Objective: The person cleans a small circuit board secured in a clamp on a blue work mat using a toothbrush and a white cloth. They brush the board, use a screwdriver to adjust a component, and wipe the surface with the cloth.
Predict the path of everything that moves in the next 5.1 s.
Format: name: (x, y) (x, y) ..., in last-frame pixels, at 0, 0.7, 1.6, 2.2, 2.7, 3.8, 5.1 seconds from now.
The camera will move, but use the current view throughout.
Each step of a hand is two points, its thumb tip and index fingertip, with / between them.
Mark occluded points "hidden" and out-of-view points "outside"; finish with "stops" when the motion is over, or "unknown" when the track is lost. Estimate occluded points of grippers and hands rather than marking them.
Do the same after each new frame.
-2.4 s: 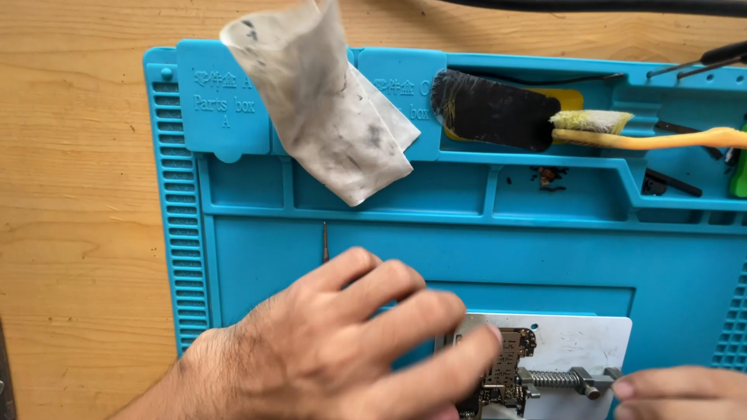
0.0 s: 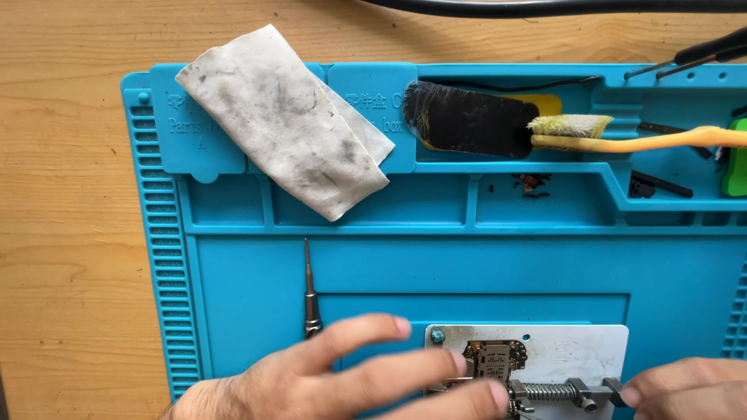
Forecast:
metal tweezers: hidden (692, 410) (698, 396) (712, 408) outside outside outside
left hand: outside/(499, 413) (400, 333)/(376, 346) (407, 400)/(446, 367) (383, 364)/(469, 348) outside/(475, 360) outside/(496, 330) (368, 311)/(379, 256)
right hand: outside/(621, 397) (714, 406)/outside outside/(693, 382) outside/(727, 379) outside/(730, 403) outside (689, 350)/(679, 350)

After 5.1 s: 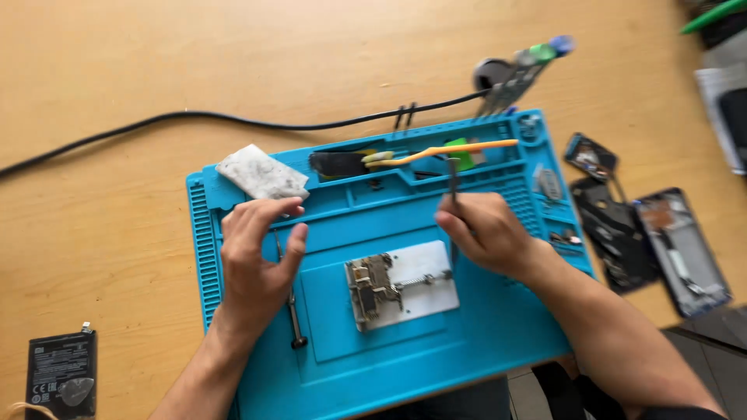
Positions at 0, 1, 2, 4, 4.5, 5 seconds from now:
yellow toothbrush: (441, 150) (427, 293) (457, 302) (399, 358) (405, 380) (425, 389)
metal tweezers: (453, 208) (429, 236) stops
left hand: (302, 223)/(301, 198) (256, 208)/(257, 197) (257, 211)/(261, 199) unknown
right hand: (435, 218)/(450, 230) (463, 305)/(434, 289) (506, 332)/(484, 302) (407, 398)/(396, 370) (415, 415)/(404, 388) outside/(425, 395)

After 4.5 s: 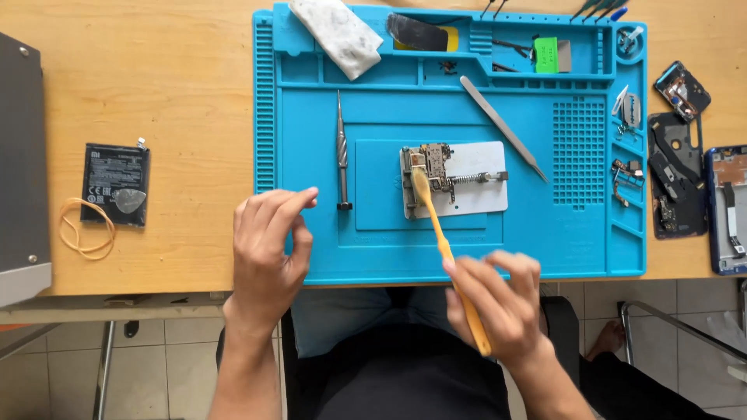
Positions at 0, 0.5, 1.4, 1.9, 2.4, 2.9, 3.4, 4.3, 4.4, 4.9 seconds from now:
yellow toothbrush: (448, 257) (463, 271) (448, 264) (451, 251) (458, 234) (448, 246) (459, 252) (459, 264) (460, 263) (457, 253)
right hand: (453, 286)/(447, 261) (470, 299)/(463, 275) (453, 288)/(445, 270) (459, 278)/(449, 258) (466, 266)/(460, 246) (454, 273)/(447, 254) (463, 280)/(458, 260) (469, 288)/(460, 271) (470, 287)/(460, 271) (467, 281)/(457, 261)

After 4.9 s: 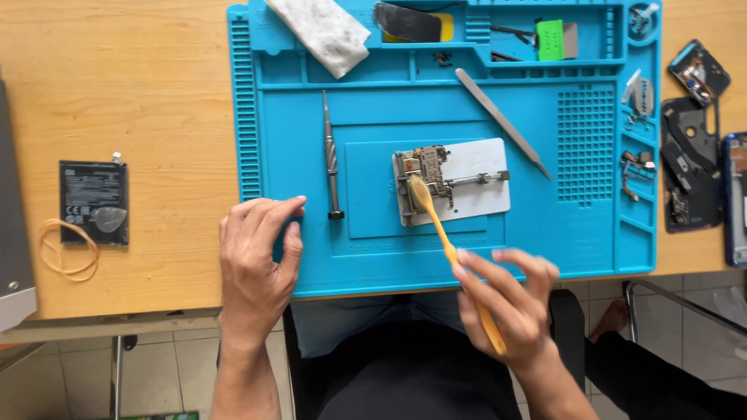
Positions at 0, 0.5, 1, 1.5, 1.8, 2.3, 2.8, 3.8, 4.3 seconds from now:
yellow toothbrush: (454, 261) (450, 254) (453, 255) (461, 277) (451, 235) (464, 264) (463, 283) (464, 243) (467, 254)
right hand: (466, 291)/(455, 269) (462, 283)/(451, 261) (462, 284)/(453, 263) (471, 310)/(463, 286) (459, 267)/(451, 243) (475, 295)/(467, 271) (476, 312)/(466, 289) (474, 270)/(467, 249) (478, 280)/(469, 260)

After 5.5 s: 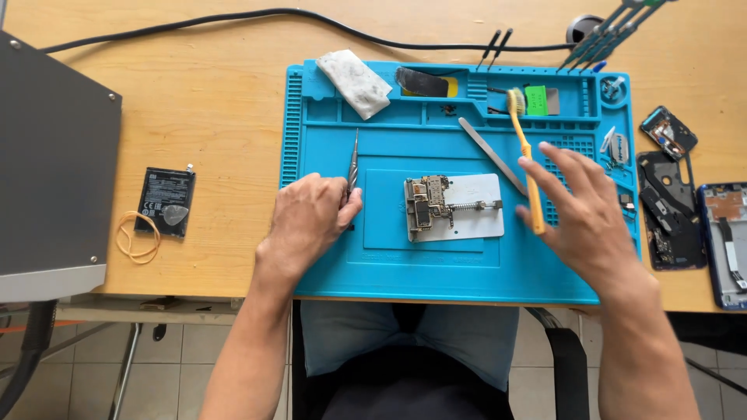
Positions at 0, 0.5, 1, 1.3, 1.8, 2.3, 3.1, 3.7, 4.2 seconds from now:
yellow toothbrush: (528, 161) (512, 147) stops
silver precision screwdriver: (353, 178) (513, 192) (480, 166) (477, 170) (477, 167) (482, 166) (478, 169) stops
left hand: (360, 190)/(338, 205) (449, 176)/(421, 179) (401, 133)/(390, 132) stops
right hand: (526, 209)/(528, 162) (466, 185)/(458, 168) (446, 177)/(439, 177) (443, 183)/(438, 179) (441, 181)/(435, 177) (447, 180)/(441, 177) (442, 184)/(438, 182) stops

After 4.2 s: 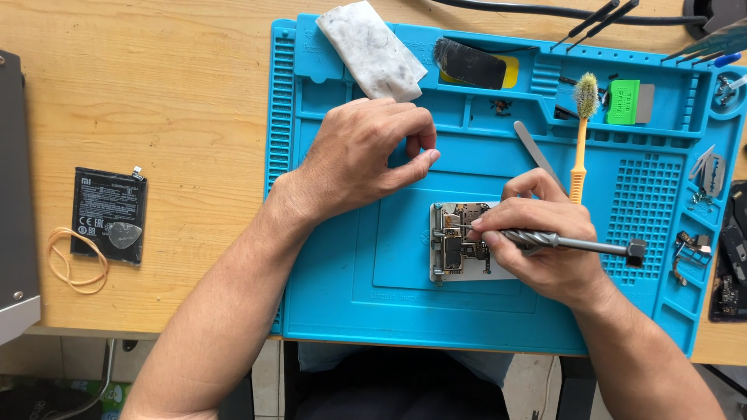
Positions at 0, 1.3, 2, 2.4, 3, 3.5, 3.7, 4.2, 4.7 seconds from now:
silver precision screwdriver: (544, 239) (543, 244) (542, 240) (539, 243) (559, 257) (465, 163) (417, 135) (411, 146) (411, 146)
left hand: (435, 150)/(423, 151) (436, 149)/(423, 150) (435, 149)/(423, 149) (436, 147)/(423, 150) (485, 210)/(492, 185) (433, 174)/(445, 171) (380, 143)/(383, 139) (362, 192)/(366, 145) (307, 282)/(299, 256)
right hand: (483, 227)/(477, 227) (482, 228)/(477, 233) (481, 227)/(477, 228) (477, 227)/(474, 227) (497, 238)/(511, 224) (545, 282)/(555, 232) (607, 302)/(609, 273) (633, 301)/(628, 276) outside

